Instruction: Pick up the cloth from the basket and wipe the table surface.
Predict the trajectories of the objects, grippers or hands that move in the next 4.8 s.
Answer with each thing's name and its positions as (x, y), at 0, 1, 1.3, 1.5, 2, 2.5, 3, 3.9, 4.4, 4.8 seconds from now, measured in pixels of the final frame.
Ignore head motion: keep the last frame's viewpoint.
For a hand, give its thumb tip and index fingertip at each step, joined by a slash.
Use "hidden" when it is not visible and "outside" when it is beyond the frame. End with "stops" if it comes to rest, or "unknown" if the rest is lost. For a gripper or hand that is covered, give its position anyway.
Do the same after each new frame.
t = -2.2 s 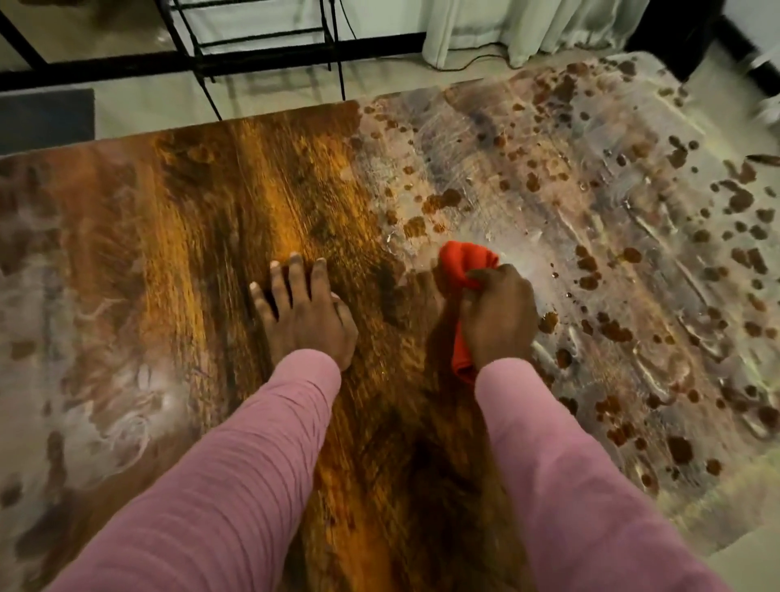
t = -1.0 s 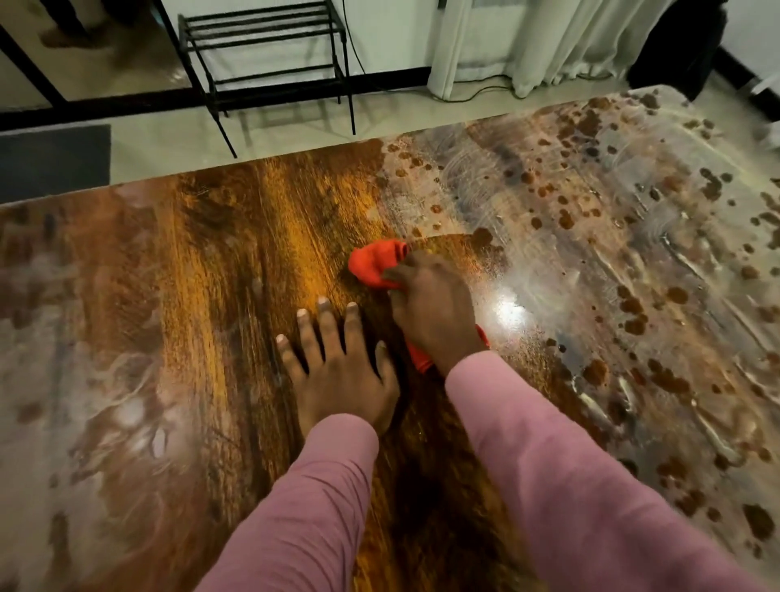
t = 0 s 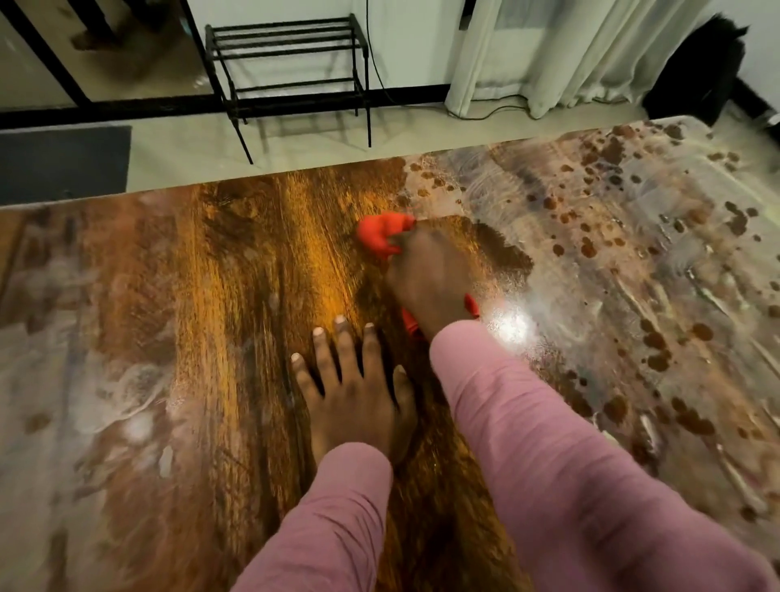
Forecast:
red cloth: (405, 265) (440, 229) (399, 233) (452, 197) (445, 171) (464, 177) (491, 182) (490, 194) (497, 216) (492, 252)
left hand: (396, 365)/(363, 325) (395, 365)/(369, 332) (379, 249)/(366, 213) (387, 238)/(369, 213) (387, 241)/(369, 214) (391, 241)/(372, 214) (416, 236)/(392, 212) (451, 243)/(427, 214) stops
right hand: (404, 257)/(395, 243) (439, 215)/(438, 201) (396, 220)/(381, 208) (461, 179)/(453, 165) (453, 149)/(450, 149) (465, 158)/(467, 151) (501, 165)/(488, 167) (495, 181)/(483, 168) (502, 205)/(490, 185) (497, 236)/(479, 221)

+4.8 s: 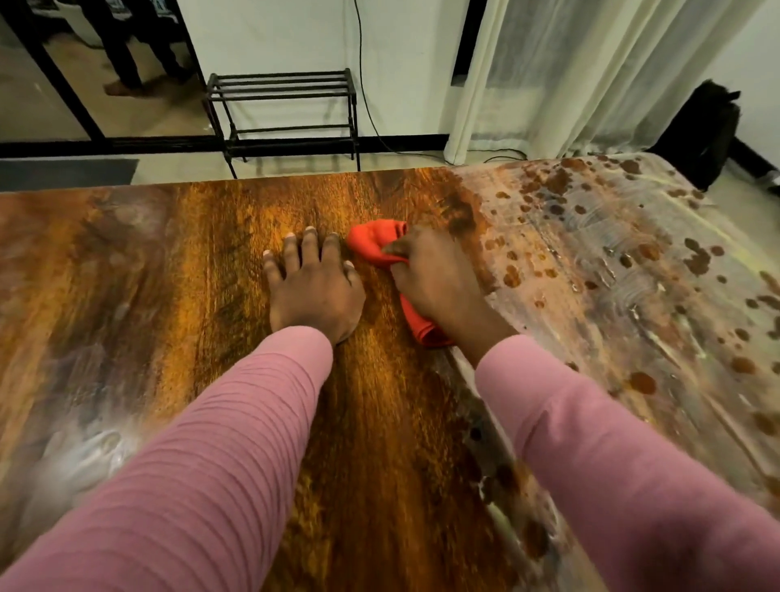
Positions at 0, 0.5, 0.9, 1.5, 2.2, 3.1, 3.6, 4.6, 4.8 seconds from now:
red cloth: (399, 276) (411, 330) (430, 353) (511, 397) (519, 443) (594, 534) outside outside outside
left hand: (347, 262)/(329, 231) (346, 263)/(330, 233) (348, 265)/(331, 233) (347, 265)/(332, 235) (386, 480)/(378, 423) (393, 494)/(377, 424) (399, 490)/(377, 427) (410, 491)/(375, 426) (413, 489)/(376, 426)
right hand: (402, 257)/(385, 241) (404, 313)/(391, 287) (431, 343)/(414, 316) (518, 377)/(503, 346) (516, 424)/(507, 383) (616, 514)/(596, 466) (619, 591)/(590, 530) outside outside

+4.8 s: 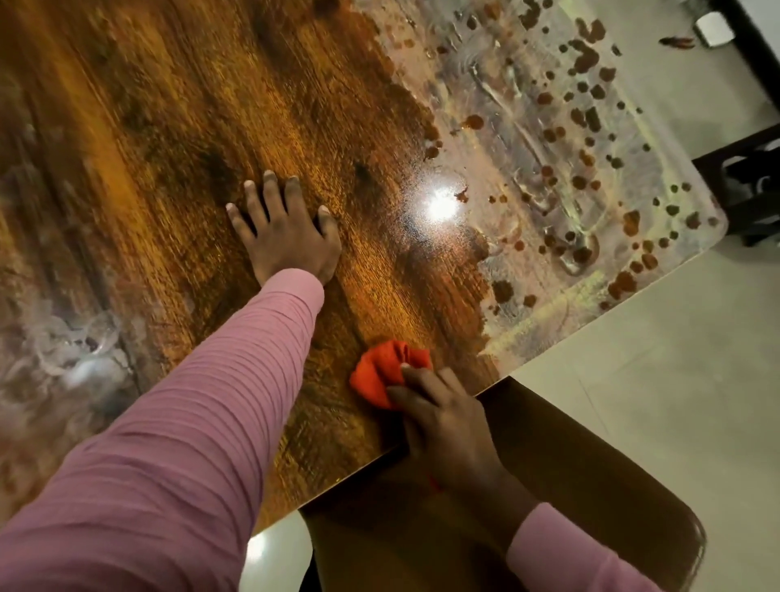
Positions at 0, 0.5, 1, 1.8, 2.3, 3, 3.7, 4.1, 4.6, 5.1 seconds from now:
red cloth: (402, 399) (427, 416) (478, 405) (574, 317) (563, 293) (481, 288) (504, 218) (460, 220) (466, 174) (429, 150)
left hand: (321, 212)/(288, 185) (351, 250)/(333, 225) (410, 294)/(394, 264) (421, 287)/(384, 257) (422, 285)/(385, 256) (425, 287)/(386, 259) (424, 286)/(386, 259) (414, 252)/(385, 242) (392, 180)/(362, 155) (406, 175)/(361, 156)
right hand: (408, 409)/(390, 387) (429, 437)/(412, 407) (477, 423)/(463, 396) (572, 306)/(566, 288) (566, 284)/(560, 263) (474, 293)/(463, 271) (508, 215)/(497, 197) (463, 220)/(449, 201) (468, 164)/(453, 150) (429, 150)/(417, 131)

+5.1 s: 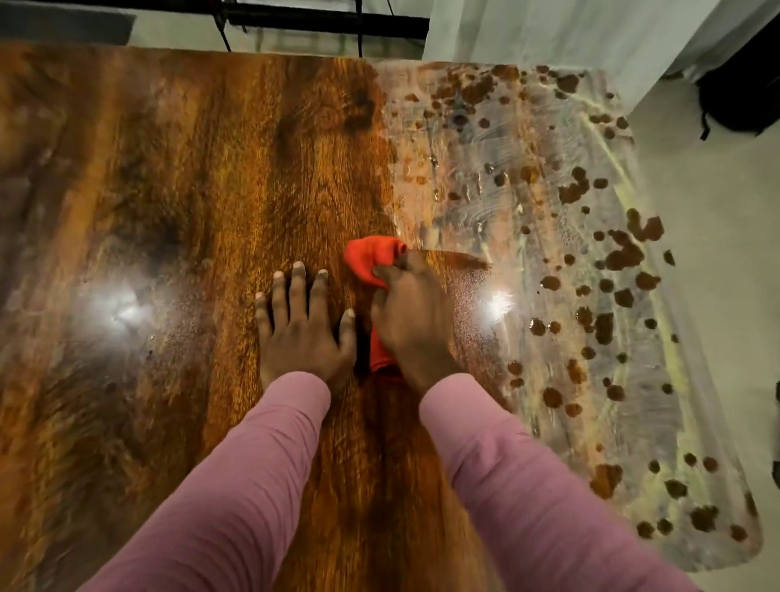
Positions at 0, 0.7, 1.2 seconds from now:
red cloth: (383, 293) (457, 248) (416, 235)
left hand: (345, 310)/(314, 272) (347, 310)/(318, 270) (335, 263)/(317, 249)
right hand: (380, 294)/(378, 269) (463, 236)/(465, 222) (421, 227)/(424, 205)

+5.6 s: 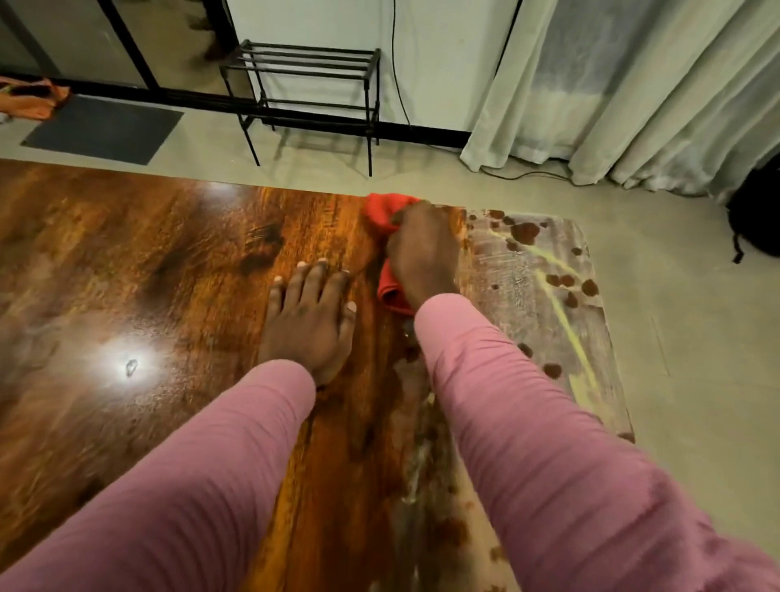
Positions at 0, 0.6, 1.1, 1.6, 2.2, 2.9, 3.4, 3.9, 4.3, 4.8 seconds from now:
red cloth: (395, 247) (438, 246) (416, 256) (399, 297) (396, 329) (433, 374) (414, 414) (480, 426) (413, 521) (367, 589)
left hand: (345, 301)/(340, 272) (347, 305)/(339, 274) (347, 304)/(341, 273) (347, 305)/(341, 271) (347, 305)/(341, 272) (347, 307)/(342, 272) (347, 307)/(342, 272) (328, 358)/(330, 326) (289, 480)/(294, 425) (291, 486)/(295, 427)
right hand: (411, 230)/(402, 219) (449, 230)/(441, 213) (423, 243)/(417, 226) (403, 278)/(400, 261) (394, 323)/(391, 297) (439, 369)/(436, 341) (415, 410)/(410, 376) (491, 409)/(496, 379) (417, 527)/(416, 486) (370, 591)/(369, 545)

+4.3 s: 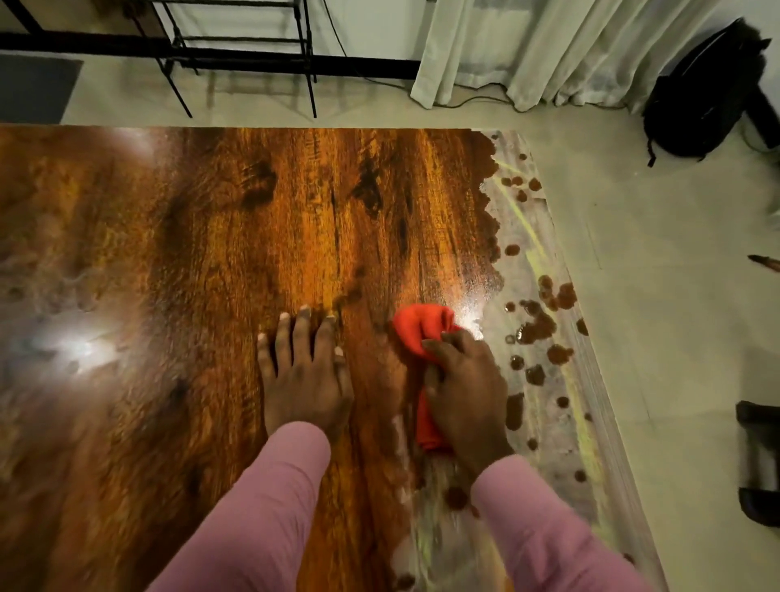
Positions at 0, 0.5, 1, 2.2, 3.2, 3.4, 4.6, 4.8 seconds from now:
red cloth: (429, 364) (407, 407) (394, 451) (452, 524) outside outside outside outside
left hand: (335, 353)/(325, 321) (337, 357)/(326, 322) (334, 358)/(326, 321) (335, 542)/(326, 479) (335, 543)/(330, 486) (335, 548)/(330, 489) (334, 540)/(331, 488) (361, 542)/(354, 493)
right hand: (433, 366)/(427, 342) (409, 407)/(402, 383) (388, 465)/(380, 435) (460, 525)/(454, 492) outside outside outside outside

